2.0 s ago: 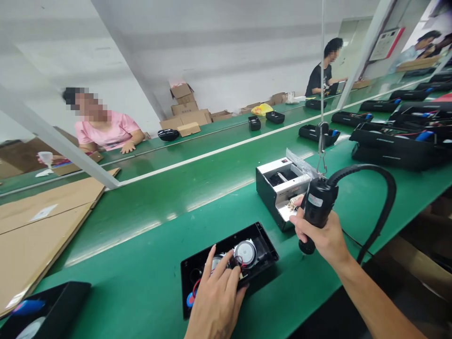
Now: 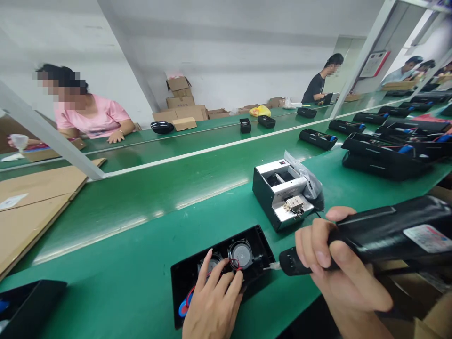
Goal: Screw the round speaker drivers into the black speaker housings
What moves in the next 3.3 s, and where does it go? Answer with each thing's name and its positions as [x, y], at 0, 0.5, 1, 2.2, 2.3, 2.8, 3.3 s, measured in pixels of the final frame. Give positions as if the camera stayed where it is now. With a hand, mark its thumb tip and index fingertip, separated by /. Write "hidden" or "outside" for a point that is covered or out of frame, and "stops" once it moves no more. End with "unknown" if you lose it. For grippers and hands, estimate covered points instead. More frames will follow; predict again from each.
black electric screwdriver: [374, 239] [332, 206] [326, 173] [311, 232] [310, 234] [330, 236] [334, 240]
right hand: [338, 238]/[334, 217] [307, 205]/[315, 199] [295, 182]/[304, 177] unknown

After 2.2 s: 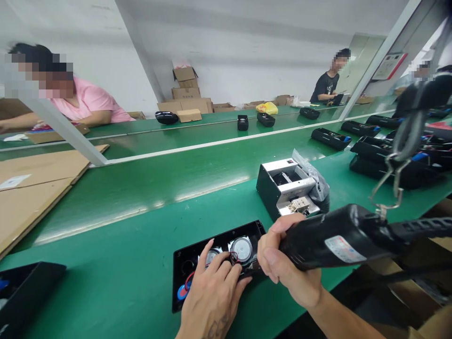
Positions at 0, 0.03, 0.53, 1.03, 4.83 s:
black electric screwdriver: [326, 236] [326, 239] [352, 243] [356, 247] hidden
black speaker housing: [220, 264] [220, 264] [222, 265] [223, 267] [233, 162]
black speaker housing: [25, 299] [25, 299] [25, 299] [25, 299] outside
left hand: [245, 273]/[241, 277] [245, 274]/[241, 278] [248, 275]/[243, 278] [244, 275]/[247, 273] outside/[61, 323]

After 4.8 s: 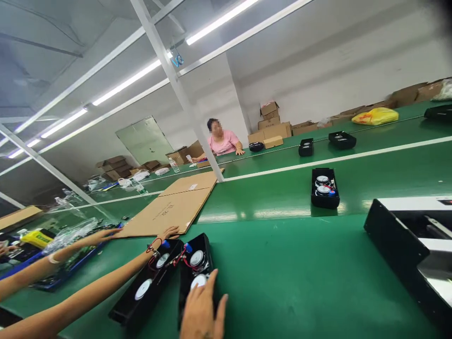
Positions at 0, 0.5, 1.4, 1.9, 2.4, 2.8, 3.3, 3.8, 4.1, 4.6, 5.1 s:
black speaker housing: [197, 278] [333, 330] [343, 327] [348, 323] [347, 319] [351, 310] [340, 307] [340, 304] [338, 302] outside outside
left hand: [217, 291]/[215, 270] [290, 338]/[313, 336] [309, 331]/[309, 312] outside/[324, 333] outside outside/[329, 337] [329, 326]/[309, 314] [331, 327]/[310, 313] [332, 331]/[315, 317] outside outside

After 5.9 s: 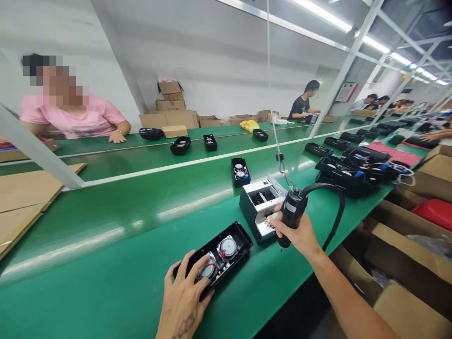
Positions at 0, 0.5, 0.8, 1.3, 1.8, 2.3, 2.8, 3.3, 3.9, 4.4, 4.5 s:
black electric screwdriver: [291, 216] [279, 257] [261, 257] [238, 256] [234, 256] [232, 255] [223, 272] [310, 202] [299, 226] [270, 243] [267, 242]
black speaker housing: [214, 262] [214, 261] [214, 261] [214, 260] [214, 258] [213, 257] [214, 258] [200, 269] [205, 264] stops
left hand: [204, 281]/[208, 283] [211, 287]/[211, 284] [213, 286]/[216, 279] [210, 283]/[215, 276] [208, 281]/[215, 273] [209, 277]/[216, 270] [207, 278]/[217, 264] [186, 295]/[185, 292] [214, 273]/[215, 267] [219, 273]/[220, 273] [218, 273]/[219, 273]
right hand: [271, 219]/[275, 211] [250, 257]/[252, 253] unknown

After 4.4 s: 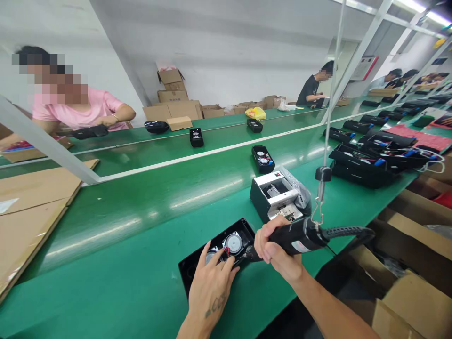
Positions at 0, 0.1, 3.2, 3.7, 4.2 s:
black electric screwdriver: [288, 239] [285, 238] [295, 209] stops
black speaker housing: [218, 255] [217, 255] [207, 174] stops
black speaker housing: hidden hidden [201, 285] [226, 267] [228, 265]
left hand: [234, 264]/[235, 264] [234, 264]/[234, 264] [216, 284]/[227, 267] [210, 295]/[212, 281] [215, 293]/[214, 273]

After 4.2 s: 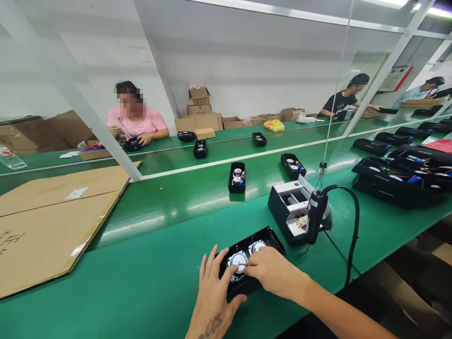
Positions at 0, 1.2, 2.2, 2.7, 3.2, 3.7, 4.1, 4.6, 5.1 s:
black electric screwdriver: [316, 216] [316, 216] [315, 214] [329, 216] [323, 215] [297, 229] [269, 243] [256, 254] [355, 205]
black speaker housing: [249, 261] [247, 247] [249, 261] [244, 253] [246, 250] [246, 250] [245, 250] [247, 246] [241, 249]
left hand: [234, 288]/[235, 269] [238, 265]/[232, 263] [240, 282]/[239, 281] [238, 272]/[238, 273] [237, 267]/[240, 268] [242, 268]/[244, 266] [242, 267]/[246, 262] [239, 260]/[247, 249] [234, 265]/[232, 259]
right hand: [252, 271]/[247, 276] [244, 263]/[234, 253] [309, 221]/[316, 207] [312, 211]/[317, 212] [302, 214]/[307, 209] unknown

